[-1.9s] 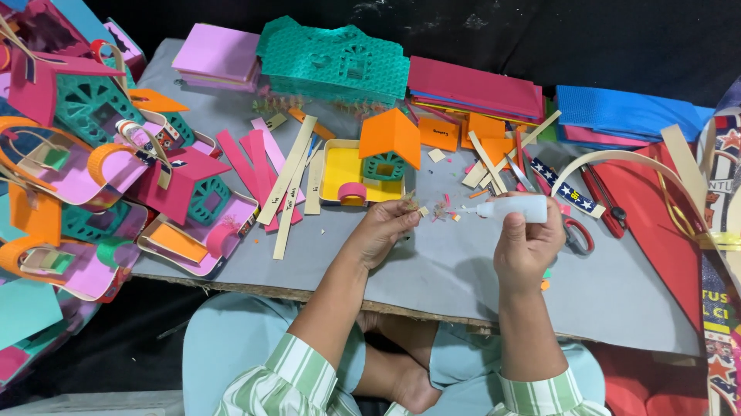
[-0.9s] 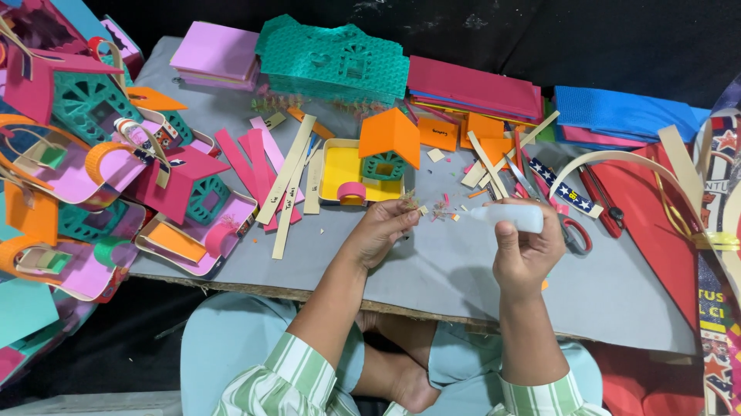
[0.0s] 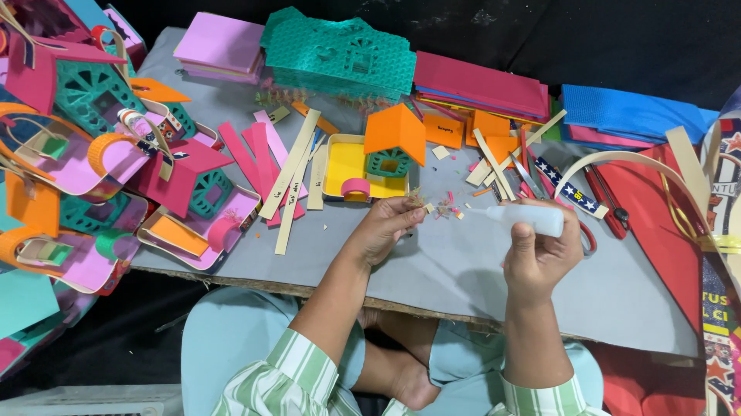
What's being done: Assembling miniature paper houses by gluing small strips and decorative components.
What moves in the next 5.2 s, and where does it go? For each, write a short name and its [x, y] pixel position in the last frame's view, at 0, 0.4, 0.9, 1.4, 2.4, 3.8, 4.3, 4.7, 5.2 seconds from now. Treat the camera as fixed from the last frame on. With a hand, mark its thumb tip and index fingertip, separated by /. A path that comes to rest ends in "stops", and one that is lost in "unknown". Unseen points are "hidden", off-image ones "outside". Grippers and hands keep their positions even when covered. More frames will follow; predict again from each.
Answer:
small white glue bottle: [531, 220] [524, 220] [523, 220] [500, 186] [457, 169] stops
right hand: [524, 224]/[530, 205] [513, 223]/[521, 204] [515, 223]/[521, 207] [489, 182]/[506, 177] [473, 183]/[502, 164] [427, 213]/[429, 205] [432, 210]/[430, 210] [434, 210]/[435, 207] [440, 207]/[439, 205]

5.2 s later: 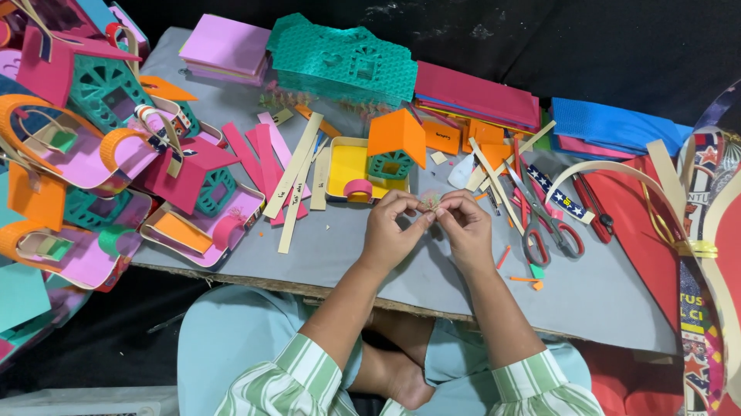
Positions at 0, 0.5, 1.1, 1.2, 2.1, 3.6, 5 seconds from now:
small white glue bottle: [461, 172] [461, 172] [461, 172] [461, 172] [488, 192] [501, 205] [465, 162]
left hand: [432, 216]/[426, 213] [430, 215]/[426, 212] [423, 206]/[424, 193] [423, 207]/[427, 191] [415, 204]/[395, 166] stops
right hand: [438, 211]/[437, 209] [435, 209]/[434, 206] [465, 197]/[460, 189] [482, 183]/[484, 177] [494, 196]/[496, 180] [499, 199]/[495, 192] [462, 169]/[479, 150]

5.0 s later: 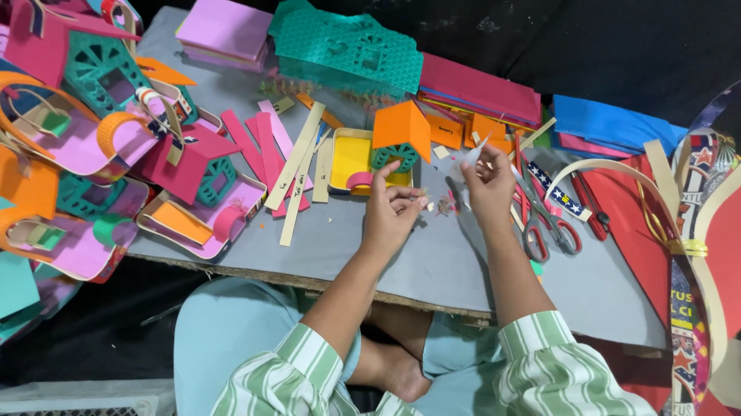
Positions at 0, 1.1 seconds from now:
right hand: [464, 165]/[483, 146] [446, 200]/[446, 182]

